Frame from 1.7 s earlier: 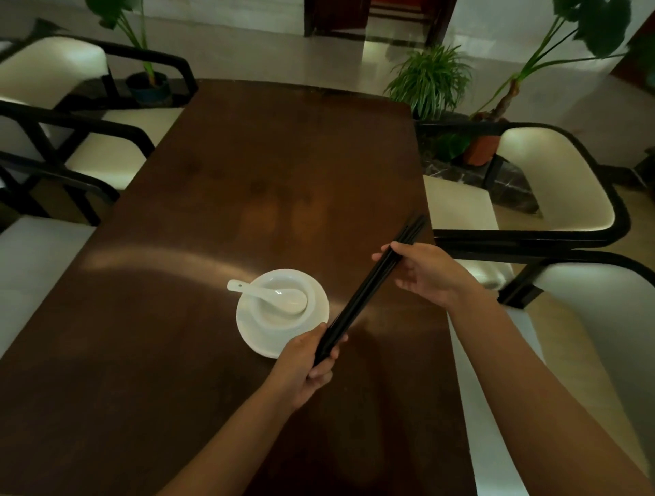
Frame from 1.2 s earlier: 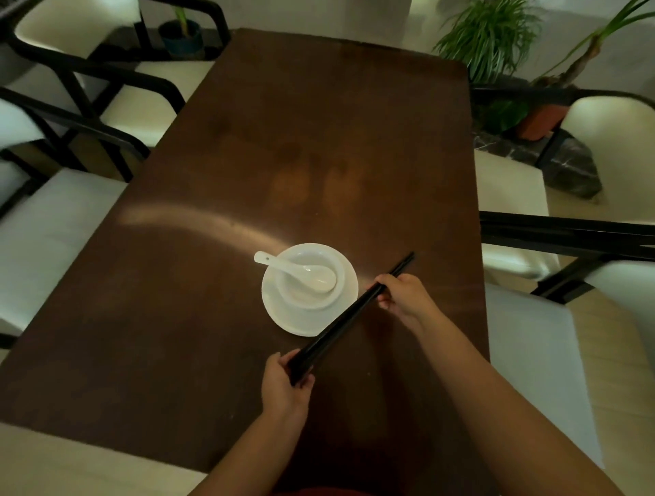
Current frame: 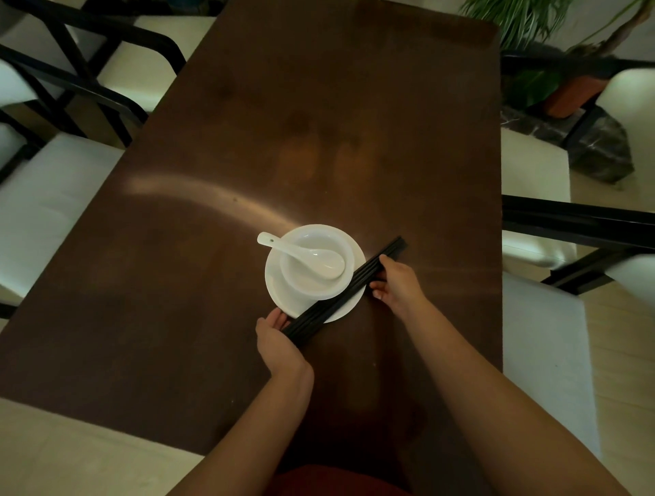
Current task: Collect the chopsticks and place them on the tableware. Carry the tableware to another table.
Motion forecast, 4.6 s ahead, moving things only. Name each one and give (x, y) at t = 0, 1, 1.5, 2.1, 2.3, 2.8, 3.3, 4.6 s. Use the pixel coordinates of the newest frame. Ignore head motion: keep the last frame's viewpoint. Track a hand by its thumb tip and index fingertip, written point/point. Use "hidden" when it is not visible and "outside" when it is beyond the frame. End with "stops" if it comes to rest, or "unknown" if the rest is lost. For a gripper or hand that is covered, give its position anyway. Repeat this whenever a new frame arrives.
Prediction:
bundle of black chopsticks: (345, 291) (346, 293) (348, 294) (367, 318) (384, 348) outside outside hidden
white ceramic soup spoon: (304, 255) (304, 255) (304, 256) (324, 273) (346, 295) (501, 491) outside hidden
small white bowl: (317, 265) (317, 265) (318, 264) (337, 286) (359, 312) outside outside hidden
white round plate: (315, 274) (315, 274) (316, 276) (334, 293) (351, 317) outside outside hidden
left hand: (262, 320)/(281, 306) (265, 253)/(271, 253) (275, 259)/(284, 250) (293, 273)/(304, 262) (312, 291)/(325, 277) (433, 441)/(450, 421) outside unknown
right hand: (379, 258)/(372, 265) (361, 302)/(362, 296) (349, 302)/(356, 291) (368, 331)/(375, 319) (386, 366)/(396, 355) outside outside unknown

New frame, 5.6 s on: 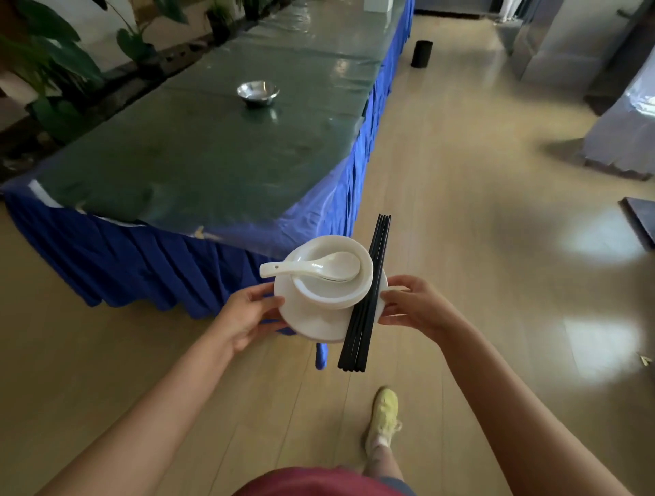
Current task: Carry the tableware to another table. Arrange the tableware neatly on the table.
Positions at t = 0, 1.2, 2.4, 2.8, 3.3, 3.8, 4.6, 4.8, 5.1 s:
bundle of black chopsticks: (369, 292) (312, 130) (295, 139) (295, 139) (296, 136) (275, 104) (189, 176) (184, 180) (182, 182)
white ceramic soup spoon: (312, 268) (289, 114) (286, 131) stops
small white bowl: (333, 272) (296, 116) (289, 132) stops
white round plate: (330, 292) (296, 144) (290, 156) stops
left hand: (284, 302)/(290, 288) (283, 144)/(276, 140) (288, 155)/(283, 155) (293, 161)/(296, 160) (317, 138)/(319, 135) (300, 112)/(301, 103) (214, 185)/(208, 183) (209, 183)/(201, 187) (216, 190)/(200, 192)
right hand: (382, 299)/(376, 293) (321, 124)/(314, 123) (301, 132)/(296, 134) (288, 122)/(288, 127) (271, 124)/(271, 123) (244, 91)/(245, 90) (156, 166)/(158, 162) (152, 172)/(153, 168) (148, 173)/(155, 171)

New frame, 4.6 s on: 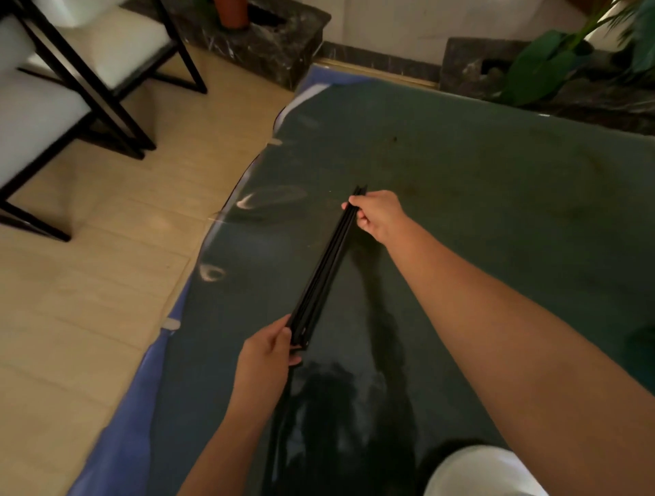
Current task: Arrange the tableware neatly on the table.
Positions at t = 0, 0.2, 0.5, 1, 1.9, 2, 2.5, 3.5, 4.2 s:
bundle of black chopsticks: (327, 267) (320, 260) (318, 257) stops
white ceramic soup spoon: outside outside outside outside outside outside outside (384, 264) (381, 264)
left hand: (283, 328)/(297, 311) (281, 318)/(284, 299) (293, 328)/(280, 299) (300, 332)/(292, 300) outside outside outside (366, 297)/(374, 291) (389, 331)/(378, 307)
right hand: (352, 205)/(352, 207) (345, 201)/(344, 202) (337, 197)/(345, 206) (320, 219)/(334, 220) outside/(542, 474) outside outside (394, 231)/(387, 228) (434, 263)/(430, 246)

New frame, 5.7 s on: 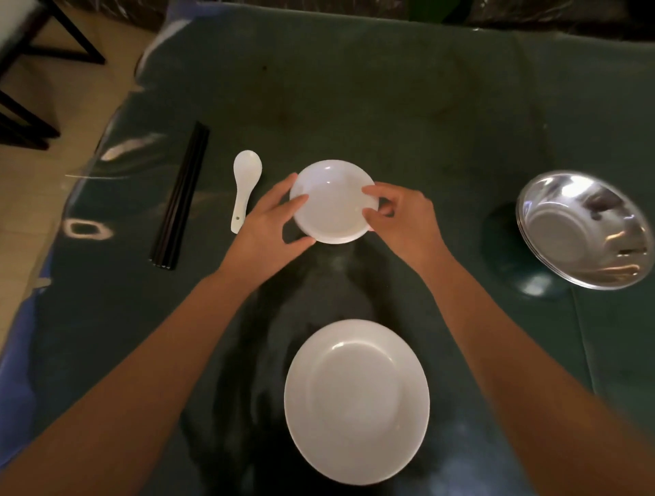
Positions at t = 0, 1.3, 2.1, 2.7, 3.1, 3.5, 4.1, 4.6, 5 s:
small white bowl: (334, 201) (328, 189) stops
white round plate: (356, 401) (355, 396) (422, 266) (426, 260) (425, 257) (427, 223) (426, 203) (430, 190) (430, 190)
left hand: (308, 240)/(303, 199) (290, 397)/(301, 378) (372, 264)/(375, 247) (393, 324)/(405, 299) (395, 307)/(404, 295) (398, 275)/(409, 258) (401, 251)/(412, 235) (383, 233)/(385, 209) (285, 187)/(291, 196)
right hand: (366, 210)/(362, 189) (417, 403)/(409, 378) (480, 278)/(472, 256) (448, 328)/(447, 301) (449, 311)/(445, 296) (455, 276)/(454, 261) (454, 251)/(453, 239) (431, 232)/(434, 212) (360, 196)/(360, 199)

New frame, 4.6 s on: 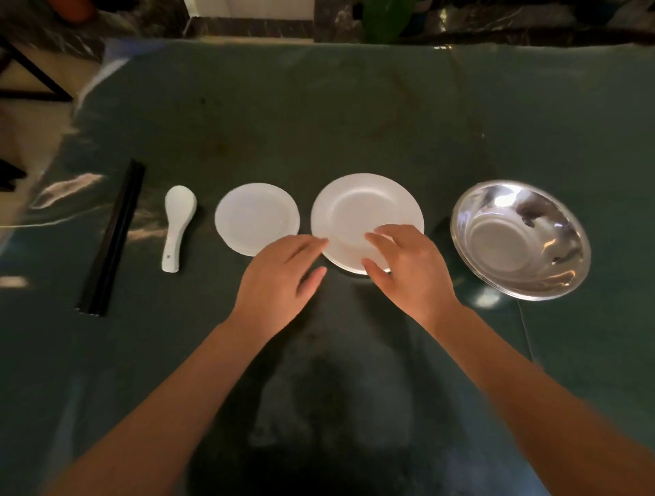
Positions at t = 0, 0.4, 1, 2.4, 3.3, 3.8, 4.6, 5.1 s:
small white bowl: (257, 218) (257, 218) (250, 210) (232, 222) stops
left hand: (309, 262)/(310, 237) (212, 221)/(221, 229) (208, 216)/(217, 218) (104, 289)/(103, 244) (105, 314)/(123, 270) (105, 320)/(123, 286) (100, 319)/(117, 292) (110, 308)/(124, 292)
right hand: (362, 255)/(366, 234) (291, 224)/(294, 226) (283, 216)/(276, 220) (141, 166)/(141, 143) (140, 187)/(132, 165) (156, 169)/(140, 164) stops

